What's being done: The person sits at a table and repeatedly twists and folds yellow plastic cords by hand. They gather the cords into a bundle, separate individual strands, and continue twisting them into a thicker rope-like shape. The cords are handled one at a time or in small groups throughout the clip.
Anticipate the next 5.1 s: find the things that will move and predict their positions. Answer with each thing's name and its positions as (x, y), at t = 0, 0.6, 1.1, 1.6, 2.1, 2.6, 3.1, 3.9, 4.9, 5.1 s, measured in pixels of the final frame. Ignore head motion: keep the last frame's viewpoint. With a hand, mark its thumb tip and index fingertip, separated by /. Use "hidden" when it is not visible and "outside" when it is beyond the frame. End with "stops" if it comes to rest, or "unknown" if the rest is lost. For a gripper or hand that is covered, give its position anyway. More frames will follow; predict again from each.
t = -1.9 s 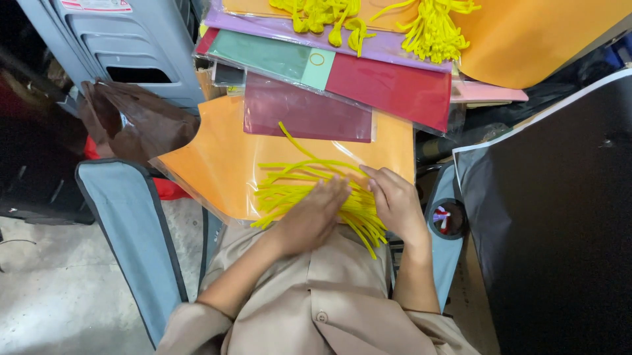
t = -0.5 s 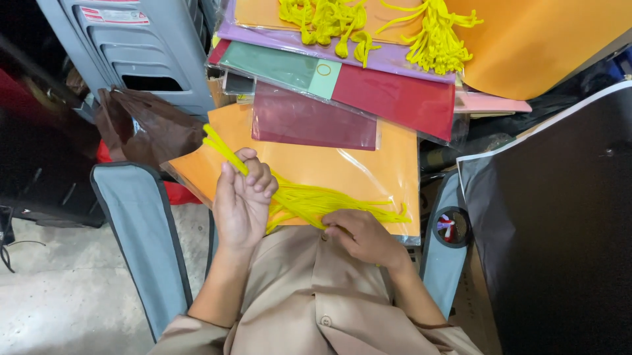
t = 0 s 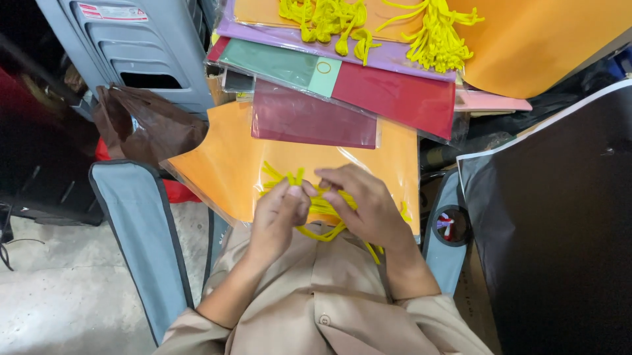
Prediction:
pair of yellow pipe cleaners: (304, 225) (319, 218) (326, 222) (327, 219) (306, 221) (266, 196) (221, 208) (263, 203) (306, 245) (305, 245)
left hand: (294, 187)/(313, 193) (315, 196)/(325, 230) (325, 205)/(323, 239) (328, 210)/(334, 235) (300, 183)/(321, 185) (208, 161)/(231, 161) (131, 187)/(156, 189) (192, 171)/(218, 172) (338, 214)/(341, 237) (339, 221)/(340, 246)
right hand: (323, 194)/(316, 177) (321, 189)/(313, 179) (324, 198)/(318, 200) (329, 195)/(329, 200) (334, 174)/(315, 186) (290, 205)/(284, 222) (309, 219)/(309, 234) (350, 189)/(348, 199) (339, 208)/(344, 209) (337, 215)/(340, 212)

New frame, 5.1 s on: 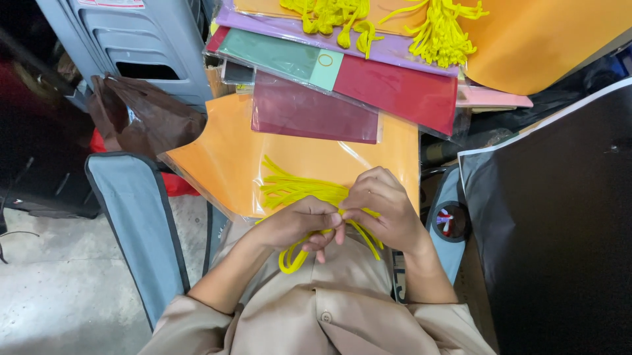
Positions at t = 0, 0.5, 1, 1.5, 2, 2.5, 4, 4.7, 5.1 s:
pair of yellow pipe cleaners: (306, 243) (328, 206) (312, 222) (301, 181) (292, 187) (297, 190) (287, 199) (281, 201) (279, 203)
left hand: (341, 218)/(341, 244) (330, 207)/(330, 208) (334, 187)/(331, 215) (287, 134)/(307, 147) (261, 137)/(277, 149) (288, 161)/(306, 171) (269, 167)/(287, 184) (251, 164)/(270, 181) (242, 172)/(266, 183)
right hand: (340, 213)/(342, 209) (340, 192)/(347, 198) (337, 191)/(329, 177) (312, 210)/(311, 197) (313, 215)/(306, 227) (308, 203)/(308, 210) (307, 206)/(305, 235) (306, 220)/(314, 250) (306, 219)/(314, 251)

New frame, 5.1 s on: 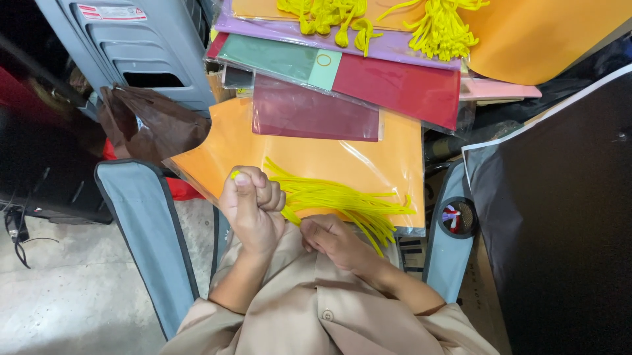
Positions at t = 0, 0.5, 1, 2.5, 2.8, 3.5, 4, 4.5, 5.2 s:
pair of yellow pipe cleaners: (275, 204) (279, 201) (309, 187) (329, 199) (331, 195) (305, 186) (305, 190) (306, 195) (326, 171)
left hand: (236, 175)/(260, 185) (243, 180)/(266, 184) (301, 166)/(318, 177) (332, 196)/(334, 217) (334, 197)/(338, 217) (285, 172)/(302, 183) (288, 170)/(298, 184) (293, 175)/(301, 191) (321, 168)/(334, 176)
right hand: (304, 219)/(313, 251) (314, 208)/(312, 229) (329, 184)/(326, 182) (333, 188)/(332, 192) (334, 192)/(331, 193) (312, 191)/(311, 191) (316, 195)/(315, 202) (310, 209)/(316, 215) (347, 178)/(342, 185)

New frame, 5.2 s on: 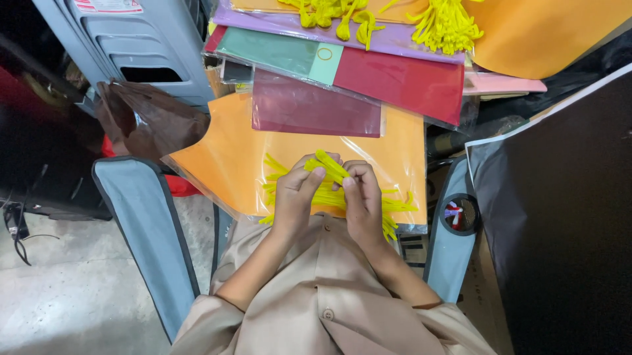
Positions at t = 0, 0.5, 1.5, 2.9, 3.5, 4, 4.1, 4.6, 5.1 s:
pair of yellow pipe cleaners: (328, 169) (376, 156) (358, 175) (336, 194) (320, 174) (306, 180) (307, 207) (320, 231) (317, 215)
single yellow pipe cleaner: hidden hidden (324, 177) (329, 193) (312, 170) (311, 179) (315, 184) (324, 213) (326, 209)
left hand: (322, 166)/(335, 173) (319, 180)/(319, 176) (321, 175)/(324, 175) (324, 195)/(333, 199) (276, 178)/(290, 170) (244, 170)/(245, 161) (247, 169)/(251, 159) (278, 172)/(293, 178) (313, 162)/(328, 165)
right hand: (349, 176)/(344, 184) (390, 167)/(393, 172) (370, 180)/(374, 190) (339, 199)/(330, 183) (362, 193)/(354, 178) (397, 214)/(383, 191) (407, 221)/(387, 186) (395, 177)/(377, 184) (353, 181)/(349, 178)

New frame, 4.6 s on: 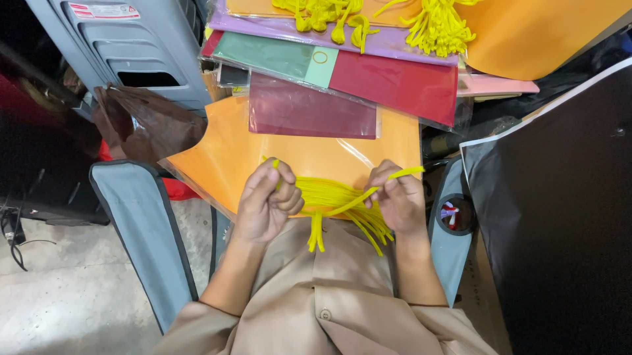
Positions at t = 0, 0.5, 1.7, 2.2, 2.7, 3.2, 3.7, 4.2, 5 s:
pair of yellow pipe cleaners: (316, 232) (313, 216) hidden (319, 219) (302, 209) (301, 209) (299, 215) (306, 215) (316, 217)
single yellow pipe cleaner: (320, 214) (322, 210) (322, 199) (321, 202) (303, 180) (278, 170) (269, 176) (270, 168) (281, 156)
left hand: (274, 174)/(289, 179) (308, 164)/(323, 166) (314, 171)/(328, 174) (317, 169)/(331, 180) (279, 151)/(298, 155) (244, 144)/(267, 148) (235, 148)/(258, 150) (234, 137)/(259, 139) (246, 114)/(272, 119)
right hand: (390, 178)/(372, 185) (348, 182)/(344, 179) (340, 183)/(335, 182) (336, 183)/(329, 165) (290, 219)/(288, 192) (299, 210)/(291, 206) (290, 216)/(305, 226) (298, 202)/(302, 227) (310, 202)/(314, 239)

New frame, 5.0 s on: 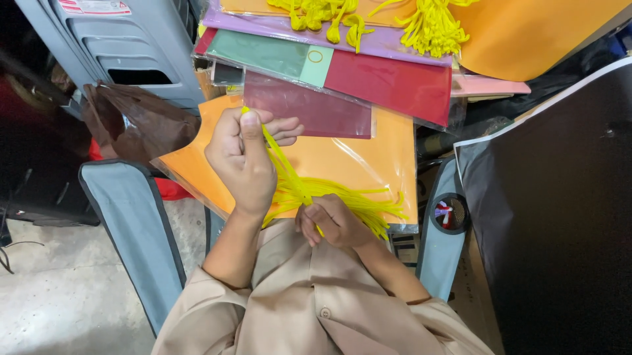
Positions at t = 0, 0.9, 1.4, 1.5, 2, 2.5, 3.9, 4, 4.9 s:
pair of yellow pipe cleaners: (313, 217) (310, 209) (306, 202) (306, 200) (311, 193) (305, 190) hidden hidden hidden
single yellow pipe cleaner: (278, 156) (251, 151) (251, 146) (264, 136) (311, 123) (323, 114) (337, 192) (335, 194) (335, 177)
left hand: (244, 112)/(269, 118) (192, 102)/(217, 104) (200, 111)/(232, 99) (231, 131)/(274, 94) (315, 166)/(336, 165) (309, 164)/(322, 176) (301, 189)/(314, 187) (301, 191)/(312, 188) (304, 189)/(306, 190)
right hand: (307, 201)/(311, 238) (304, 198)/(305, 223) (302, 192)/(294, 212) (305, 190)/(293, 209) (312, 186)/(305, 215) (307, 194)/(307, 198) (327, 180)/(329, 193) (329, 183)/(331, 195) (324, 177)/(338, 193)

